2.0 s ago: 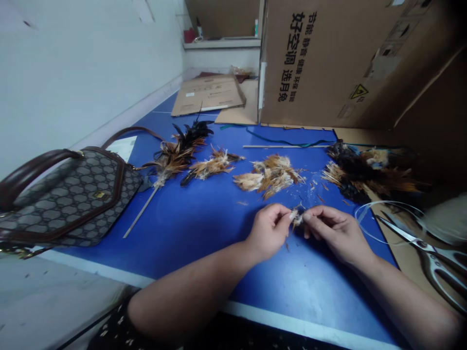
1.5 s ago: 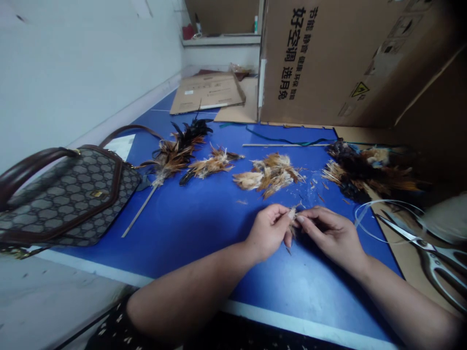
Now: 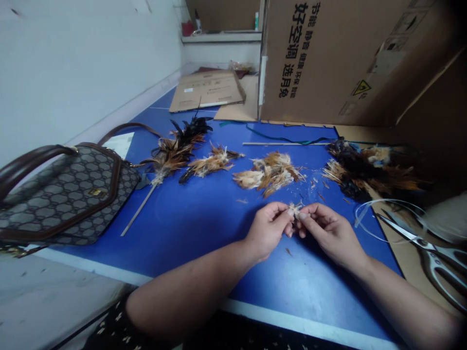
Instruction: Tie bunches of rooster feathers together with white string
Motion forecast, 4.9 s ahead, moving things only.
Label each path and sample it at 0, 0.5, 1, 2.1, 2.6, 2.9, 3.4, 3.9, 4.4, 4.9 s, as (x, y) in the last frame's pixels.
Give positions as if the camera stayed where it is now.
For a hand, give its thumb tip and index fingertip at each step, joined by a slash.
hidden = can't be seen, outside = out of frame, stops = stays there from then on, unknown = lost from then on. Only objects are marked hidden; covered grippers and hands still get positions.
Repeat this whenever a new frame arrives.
small bunch of brown rooster feathers: (294, 215) (297, 218) (289, 209) (295, 216) (292, 218) (294, 218) (296, 223) (296, 224) (296, 226) (300, 227)
left hand: (297, 211)/(292, 217) (301, 213)/(297, 216) (288, 202)/(286, 210) (293, 205)/(292, 213) (296, 207)/(293, 216) (300, 212)/(294, 219) (303, 216)/(296, 224) (304, 220)/(297, 232) (302, 220)/(295, 226) (302, 222)/(300, 228)
right hand: (300, 215)/(299, 220) (298, 216)/(298, 225) (298, 221)/(298, 225) (302, 218)/(302, 224) (300, 221)/(297, 222) (300, 219)/(297, 219) (299, 219)/(299, 217) (302, 218)/(301, 215) (304, 220)/(294, 214) (307, 221)/(299, 216)

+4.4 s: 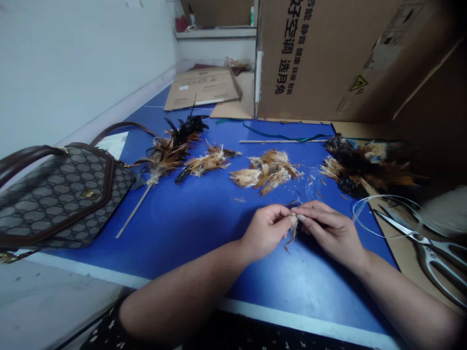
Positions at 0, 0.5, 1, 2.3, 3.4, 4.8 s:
small bunch of brown rooster feathers: (293, 224) (297, 225) (296, 227) (305, 233) (294, 244) (296, 261)
left hand: (299, 217)/(293, 224) (299, 220)/(298, 225) (296, 218)/(296, 223) (306, 224)/(312, 223) (300, 222)/(297, 229) (308, 248)/(307, 253)
right hand: (302, 218)/(291, 212) (305, 219)/(296, 214) (306, 226)/(296, 207) (307, 226)/(303, 237) (298, 201)/(293, 197) (273, 192)/(266, 194)

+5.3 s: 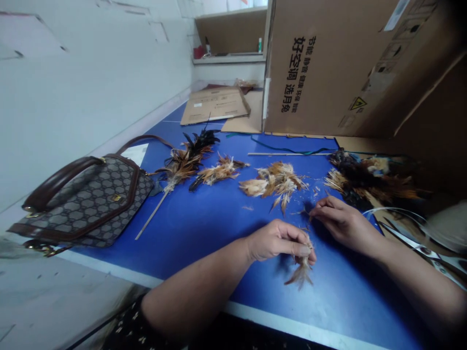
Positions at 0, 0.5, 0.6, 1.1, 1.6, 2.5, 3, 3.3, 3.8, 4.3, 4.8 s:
small bunch of brown rooster feathers: (303, 266) (294, 231) (295, 232) (297, 230) (298, 233) (292, 228) (283, 210) (284, 212) (295, 228) (296, 225) (292, 222)
left hand: (314, 253)/(311, 260) (298, 216)/(297, 220) (299, 217)/(297, 222) (300, 216)/(299, 221) (303, 221)/(301, 228) (291, 213)/(295, 220) (284, 200)/(287, 207) (287, 201)/(289, 208) (300, 217)/(298, 227) (298, 218)/(295, 228) (295, 213)/(294, 223)
right hand: (318, 216)/(309, 216) (319, 229)/(307, 220) (315, 232)/(305, 223) (310, 239)/(300, 229) (313, 241)/(302, 235) (307, 237)/(297, 230) (295, 221)/(284, 222) (300, 216)/(288, 214) (299, 216)/(292, 212) (300, 215)/(295, 214) (299, 221)/(290, 209)

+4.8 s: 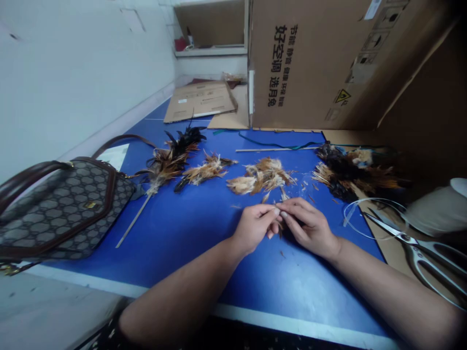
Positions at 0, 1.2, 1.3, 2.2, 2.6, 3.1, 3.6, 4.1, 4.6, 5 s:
small bunch of brown rooster feathers: (279, 219) (283, 225) (282, 223) (286, 228) (289, 236) (272, 210) (272, 209) (279, 211) (282, 214) (280, 209)
large metal scissors: (406, 239) hidden hidden (397, 227) stops
left hand: (282, 210)/(281, 219) (285, 211)/(284, 215) (285, 210)/(284, 214) (291, 217)/(290, 225) (294, 224)/(290, 234) (275, 200)/(274, 207) (274, 199)/(274, 206) (279, 203)/(277, 210) (285, 209)/(284, 213) (278, 202)/(276, 208)

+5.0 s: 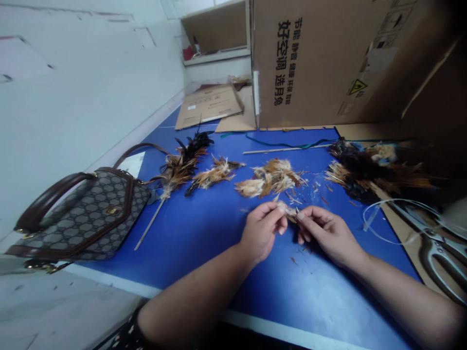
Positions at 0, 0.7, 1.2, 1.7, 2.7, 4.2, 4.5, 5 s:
small bunch of brown rooster feathers: (289, 213) (290, 216) (291, 219) (289, 216) (294, 222) (305, 233) (309, 239) (297, 234)
left hand: (286, 207)/(285, 212) (287, 207)/(285, 212) (295, 214)/(293, 222) (290, 210)/(288, 219) (295, 219)/(298, 221) (305, 233)/(310, 238) (308, 242)/(316, 245) (306, 227)/(305, 234)
right hand: (299, 215)/(299, 226) (305, 210)/(304, 219) (295, 220)/(297, 229) (298, 217)/(298, 222) (298, 223)/(299, 228) (290, 234)/(289, 206) (292, 239)/(288, 204) (293, 238)/(286, 208)

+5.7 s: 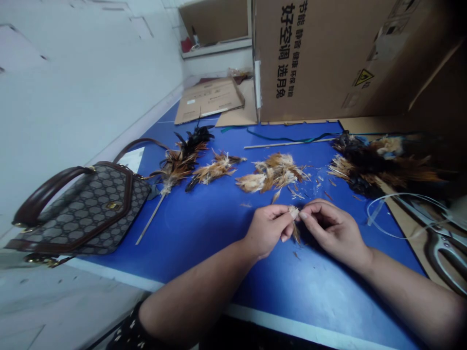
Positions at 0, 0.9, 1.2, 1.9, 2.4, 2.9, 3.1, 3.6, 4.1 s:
small bunch of brown rooster feathers: (294, 220) (293, 225) (293, 227) (300, 240) (298, 227) (294, 226) (291, 225) (288, 220) (282, 211)
left hand: (300, 210)/(297, 222) (300, 213)/(300, 227) (301, 216)/(300, 229) (311, 229)/(304, 241) (304, 216)/(299, 228) (301, 214)/(297, 228) (298, 212)/(296, 224) (295, 209)/(294, 218) (287, 200)/(288, 210)
right hand: (302, 214)/(303, 219) (304, 219)/(294, 207) (305, 220)/(294, 209) (307, 225)/(300, 225) (306, 218)/(299, 213) (307, 223)/(293, 212) (306, 223)/(292, 209) (370, 251)/(358, 225) (381, 244)/(371, 227)

